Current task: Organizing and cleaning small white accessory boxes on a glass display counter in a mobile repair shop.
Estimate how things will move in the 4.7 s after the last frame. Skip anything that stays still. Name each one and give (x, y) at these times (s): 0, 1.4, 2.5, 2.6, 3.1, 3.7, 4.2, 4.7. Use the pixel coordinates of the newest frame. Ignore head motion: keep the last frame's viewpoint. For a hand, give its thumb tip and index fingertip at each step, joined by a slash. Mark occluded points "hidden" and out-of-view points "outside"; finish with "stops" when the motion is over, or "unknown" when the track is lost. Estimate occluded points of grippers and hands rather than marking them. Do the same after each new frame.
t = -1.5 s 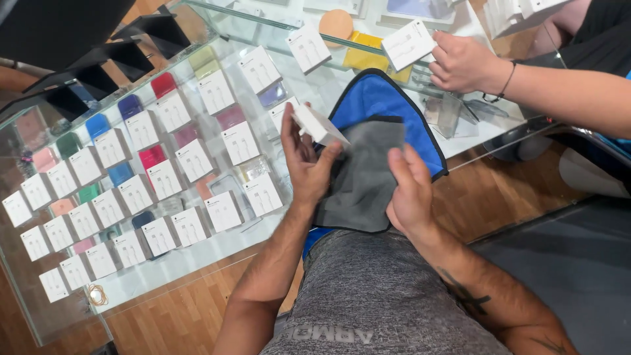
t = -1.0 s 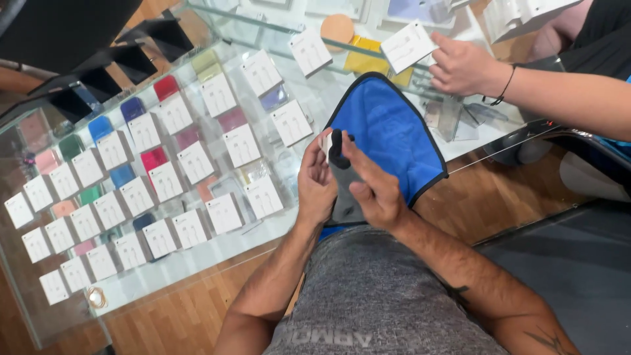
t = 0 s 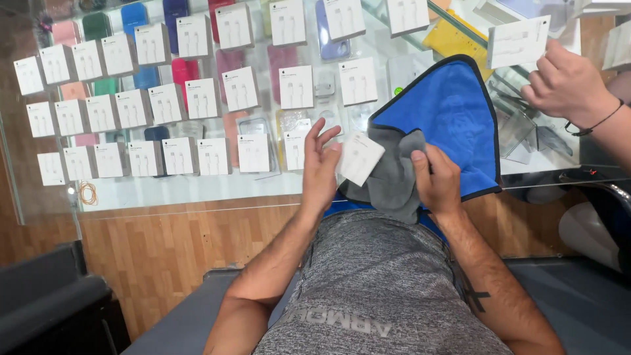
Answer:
blue and grey cleaning cloth: (426, 146) (438, 148) (441, 149) (435, 147) (432, 147) (423, 156) (429, 158) (431, 156)
white cable box: (360, 159) hidden hidden hidden hidden hidden (344, 146) (344, 146)
white cable box: hidden hidden outside outside (387, 94) (361, 131) (368, 171) (368, 174)
left hand: (334, 146)/(321, 120) (415, 114)/(416, 98) (597, 3)/outside outside (364, 82)/(369, 40) (328, 126)/(364, 91) (340, 155)/(394, 136) (341, 149)/(386, 121)
right hand: (419, 155)/(417, 152) (436, 148)/(430, 160) (439, 152)/(436, 167) (438, 152)/(443, 170) (475, 169)/(465, 160) (354, 200)/(349, 173) (370, 177)/(371, 151) (390, 161)/(388, 137)

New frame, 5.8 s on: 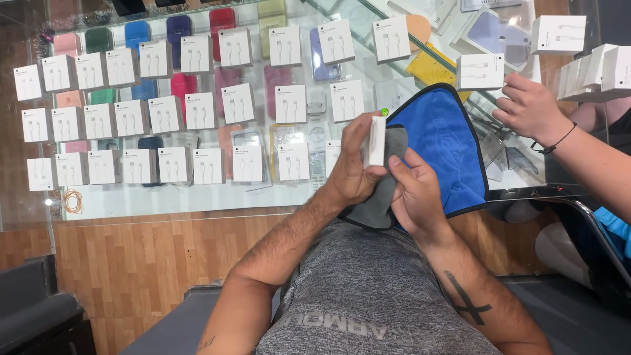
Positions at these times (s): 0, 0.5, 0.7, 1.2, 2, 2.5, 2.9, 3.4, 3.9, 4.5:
blue and grey cleaning cloth: (424, 156) (419, 158) (419, 157) (416, 161) (429, 164) (459, 161) (459, 161) hidden hidden hidden
white cable box: (376, 141) (353, 133) (378, 109) (395, 83) (389, 94) (389, 94) hidden hidden hidden hidden
white cable box: (40, 175) (40, 175) (40, 175) (40, 175) (40, 175) (40, 175) (40, 175) (40, 175) (32, 176) (13, 174)
left hand: (380, 176)/(367, 115) (326, 109)/(348, 99) (374, 96)/(362, 75) (398, 90)/(389, 61) (362, 163)/(359, 147) (279, 228)/(280, 215) (156, 249)/(156, 238) (41, 192)/(7, 181) (15, 191)/(3, 160) (15, 193)/outside
right hand: (392, 155)/(386, 139) (421, 159)/(417, 147) (420, 161)/(416, 149) (421, 164)/(418, 151) (420, 161)/(424, 150) (334, 153)/(336, 137) (181, 259)/(182, 244) (122, 235)/(132, 221) (89, 218)/(103, 203) (38, 196)/(35, 182)

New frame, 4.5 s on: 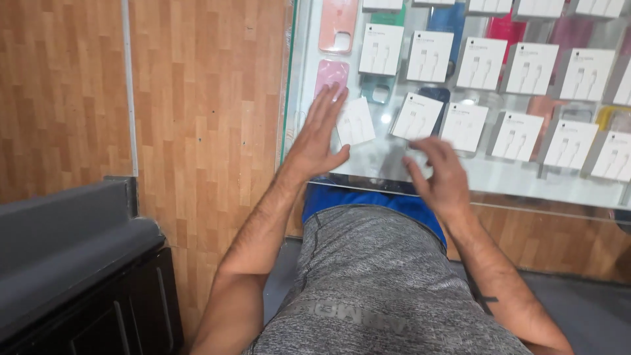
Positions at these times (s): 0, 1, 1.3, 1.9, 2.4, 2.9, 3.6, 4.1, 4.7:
white cable box: (356, 121) (343, 129) (346, 134) (345, 127) (346, 129) hidden hidden hidden hidden
white cable box: (417, 117) (396, 136) (393, 139) (390, 140) (389, 130) (350, 130) (348, 130) (344, 127) hidden
white cable box: (381, 49) (381, 49) (381, 49) (381, 49) (381, 49) (381, 49) (377, 52) (375, 121) (351, 131)
left hand: (350, 147)/(349, 94) (325, 134)/(340, 95) (350, 152)/(351, 107) (340, 151)/(340, 106) (336, 152)/(324, 88) (340, 160)/(322, 88) (334, 161)/(320, 94) (336, 158)/(324, 91) (334, 160)/(325, 91)
right hand: (404, 160)/(410, 141) (392, 164)/(410, 120) (387, 168)/(409, 127) (387, 167)/(414, 125) (381, 159)/(422, 107) (347, 156)/(377, 100) (371, 88)/(389, 23) (370, 154)/(393, 94) (348, 162)/(360, 105)

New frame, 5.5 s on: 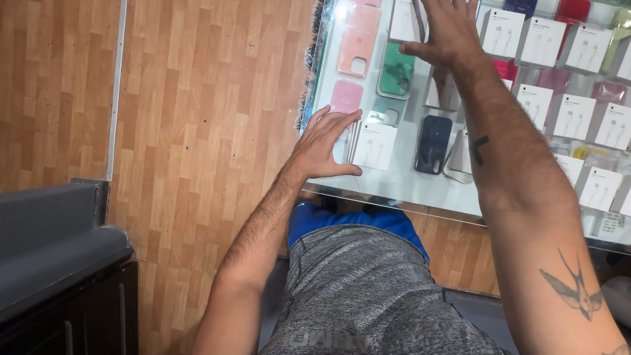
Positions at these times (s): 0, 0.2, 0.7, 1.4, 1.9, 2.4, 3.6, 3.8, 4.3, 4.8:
white cable box: (406, 20) (404, 40) (375, 146) (374, 147) (373, 144) (372, 145) (374, 144) (375, 143) (372, 126) (382, 44)
left hand: (361, 176)/(361, 113) (358, 175)/(357, 111) (355, 169)/(359, 118) (359, 176)/(358, 112) (350, 166)/(359, 117) (350, 167)/(359, 117) (352, 168)/(357, 118) (356, 171)/(358, 117) (355, 156)/(355, 100) (363, 85)/(367, 28)
right hand: (399, 48)/outside (394, 68)/(420, 8) (376, 172)/(378, 125) (369, 175)/(390, 118) (368, 172)/(391, 113) (368, 177)/(397, 115) (373, 170)/(388, 127) (371, 171)/(388, 126) (394, 174)/(431, 132) (407, 180)/(425, 155)

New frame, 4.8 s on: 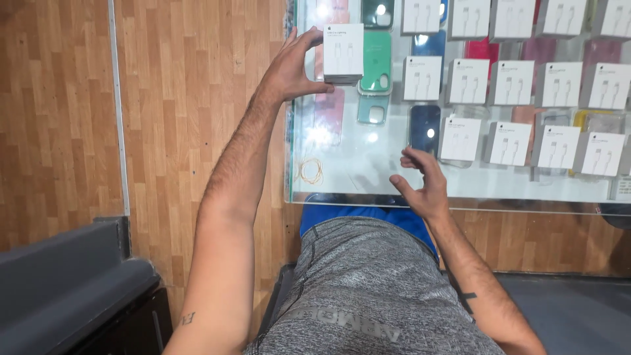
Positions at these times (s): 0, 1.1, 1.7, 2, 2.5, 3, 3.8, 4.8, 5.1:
white cable box: (343, 50) (341, 18) hidden hidden hidden hidden hidden hidden hidden
white cable box: (423, 78) (397, 100) (379, 158) (380, 161) (375, 159) hidden hidden hidden hidden
white cable box: (460, 139) (460, 139) (450, 141) (437, 149) (403, 165) (386, 162) (383, 160) hidden hidden
white cable box: (510, 143) (510, 143) (510, 143) (510, 143) (510, 143) (510, 143) (504, 144) (390, 163) (389, 162)
left hand: (334, 91)/(327, 36) (355, 143)/(339, 108) (366, 178)/(372, 128) (368, 180)/(376, 136) (382, 187)/(375, 135) (380, 188)/(373, 138) (375, 186)/(370, 139) (377, 187)/(377, 136) (373, 186)/(373, 132)
right hand: (393, 177)/(407, 150) (393, 130)/(392, 112) (447, 169)/(464, 124) (435, 174)/(453, 132) (399, 187)/(408, 149) (382, 185)/(386, 151) (497, 175)/(512, 131) (393, 189)/(396, 156) (392, 189)/(395, 155)

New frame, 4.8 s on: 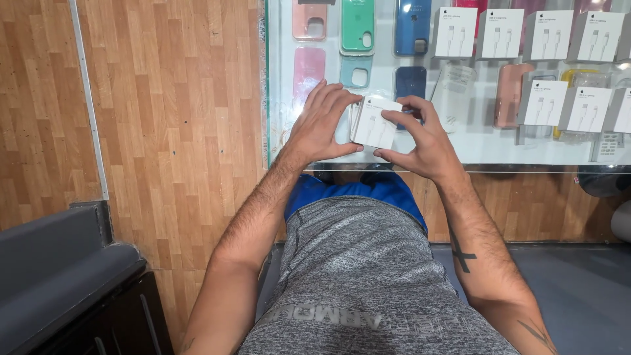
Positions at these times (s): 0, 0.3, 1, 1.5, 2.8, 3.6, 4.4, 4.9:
white cable box: (544, 103) (544, 103) (544, 103) (543, 103) (374, 121) (322, 52) (316, 43) (316, 43)
white cable box: (456, 32) (456, 32) (456, 32) (456, 32) (456, 32) (456, 32) (456, 32) (416, 87)
left hand: (364, 150)/(362, 94) (359, 149)/(358, 89) (360, 150)/(357, 94) (359, 150)/(355, 95) (354, 146)/(359, 93) (318, 94)/(303, 29) (318, 120)/(282, 69) (374, 147)/(363, 113)
right hand: (380, 150)/(383, 113) (379, 150)/(381, 112) (379, 153)/(384, 105) (553, 133)/(570, 63) (380, 153)/(390, 91) (393, 154)/(418, 119) (458, 78)/(471, 51) (460, 90)/(469, 65)

